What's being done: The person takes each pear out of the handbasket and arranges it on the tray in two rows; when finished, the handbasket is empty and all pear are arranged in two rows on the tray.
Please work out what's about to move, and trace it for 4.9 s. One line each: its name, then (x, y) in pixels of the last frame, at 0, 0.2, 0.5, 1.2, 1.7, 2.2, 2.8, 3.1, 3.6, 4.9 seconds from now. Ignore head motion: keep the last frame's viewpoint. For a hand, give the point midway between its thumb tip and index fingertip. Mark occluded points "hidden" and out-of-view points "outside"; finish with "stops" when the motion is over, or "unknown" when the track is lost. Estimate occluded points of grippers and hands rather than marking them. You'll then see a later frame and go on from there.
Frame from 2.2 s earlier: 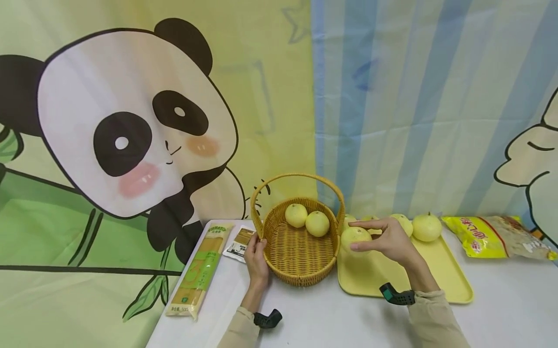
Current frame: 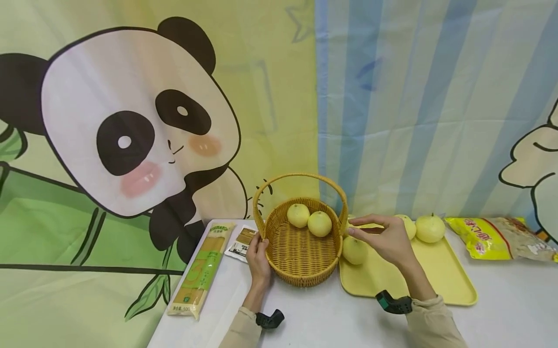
pale yellow pear: (320, 224) (320, 224) (320, 224) (317, 224) (315, 226) (312, 226) (308, 228) (305, 229) (303, 229) (371, 234)
right hand: (350, 228) (331, 228) (307, 220) (304, 211) (308, 217) (305, 220) (300, 226) (295, 224) (293, 225) (365, 229)

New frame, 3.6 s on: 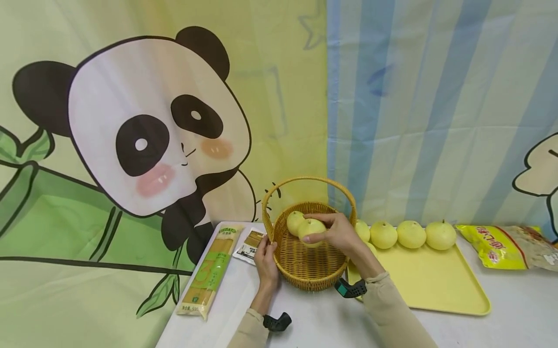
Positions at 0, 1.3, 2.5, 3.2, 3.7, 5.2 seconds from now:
pale yellow pear: (311, 233) (381, 239) (393, 257) stops
right hand: (302, 228) (375, 234) (389, 249) (392, 239) (343, 240) (293, 227)

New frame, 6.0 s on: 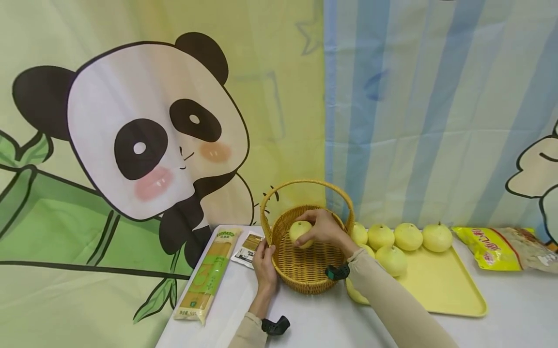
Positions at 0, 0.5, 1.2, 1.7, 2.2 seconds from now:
pale yellow pear: (302, 234) (310, 236) (356, 235) (408, 243) (424, 255)
right hand: (293, 233) (300, 234) (348, 233) (402, 237) (421, 247)

